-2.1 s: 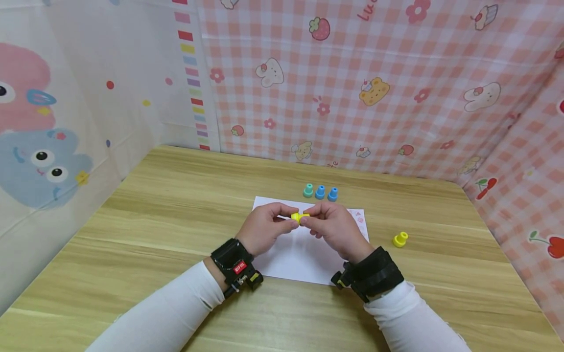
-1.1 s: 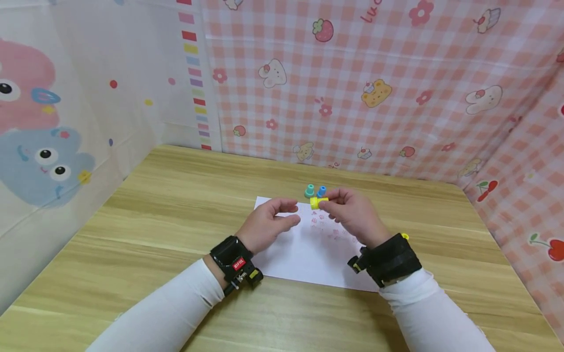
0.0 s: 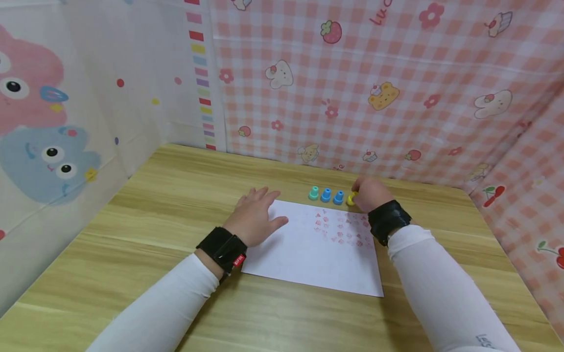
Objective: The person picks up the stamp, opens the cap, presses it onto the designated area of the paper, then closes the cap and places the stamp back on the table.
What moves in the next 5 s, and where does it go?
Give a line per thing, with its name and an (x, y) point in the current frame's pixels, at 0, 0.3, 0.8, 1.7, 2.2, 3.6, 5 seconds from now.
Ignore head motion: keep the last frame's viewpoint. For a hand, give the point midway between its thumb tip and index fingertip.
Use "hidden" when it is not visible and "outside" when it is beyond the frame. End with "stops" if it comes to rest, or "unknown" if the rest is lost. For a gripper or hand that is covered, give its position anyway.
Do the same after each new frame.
yellow stamp: (410, 244) (410, 244) (410, 244) (404, 244) (349, 224) (315, 225) (332, 213)
yellow stamp cap: hidden hidden hidden hidden hidden (305, 225) (296, 213)
right hand: (349, 194) (345, 196) (377, 202) (394, 238) (341, 221) (308, 222) (326, 209)

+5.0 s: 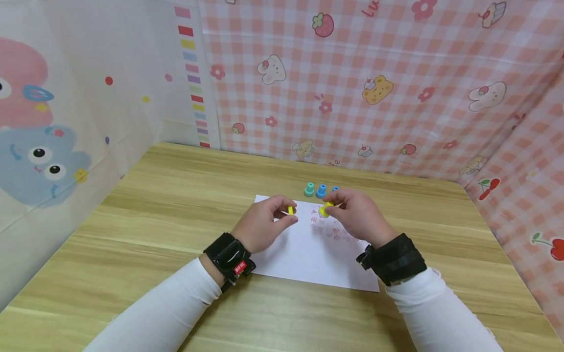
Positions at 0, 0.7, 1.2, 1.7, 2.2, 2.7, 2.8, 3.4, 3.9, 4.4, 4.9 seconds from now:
yellow stamp: (325, 209) (325, 211) (326, 210) (317, 229) (316, 231) (313, 232) (313, 232) (312, 231) (320, 210) (308, 220) (303, 224)
yellow stamp cap: (291, 210) (290, 210) (290, 211) (291, 211) (291, 211) (290, 210) (291, 211) (292, 213) (294, 214) (298, 220) (298, 224)
left hand: (296, 212) (295, 211) (295, 212) (295, 212) (295, 212) (294, 212) (295, 212) (297, 215) (299, 216) (303, 219) (303, 225)
right hand: (321, 206) (320, 209) (321, 208) (312, 225) (312, 227) (309, 230) (309, 230) (309, 230) (318, 208) (309, 216) (305, 221)

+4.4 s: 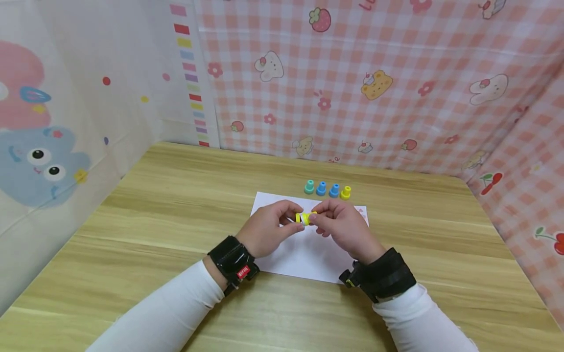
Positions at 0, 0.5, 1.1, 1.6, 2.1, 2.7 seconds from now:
yellow stamp: (308, 218) (303, 222) (307, 214) (352, 191) (363, 189) (360, 193)
left hand: (302, 217) (303, 223) (304, 219) (284, 215) (272, 212) (264, 208)
right hand: (308, 214) (305, 219) (309, 212) (348, 188) (359, 185) (355, 189)

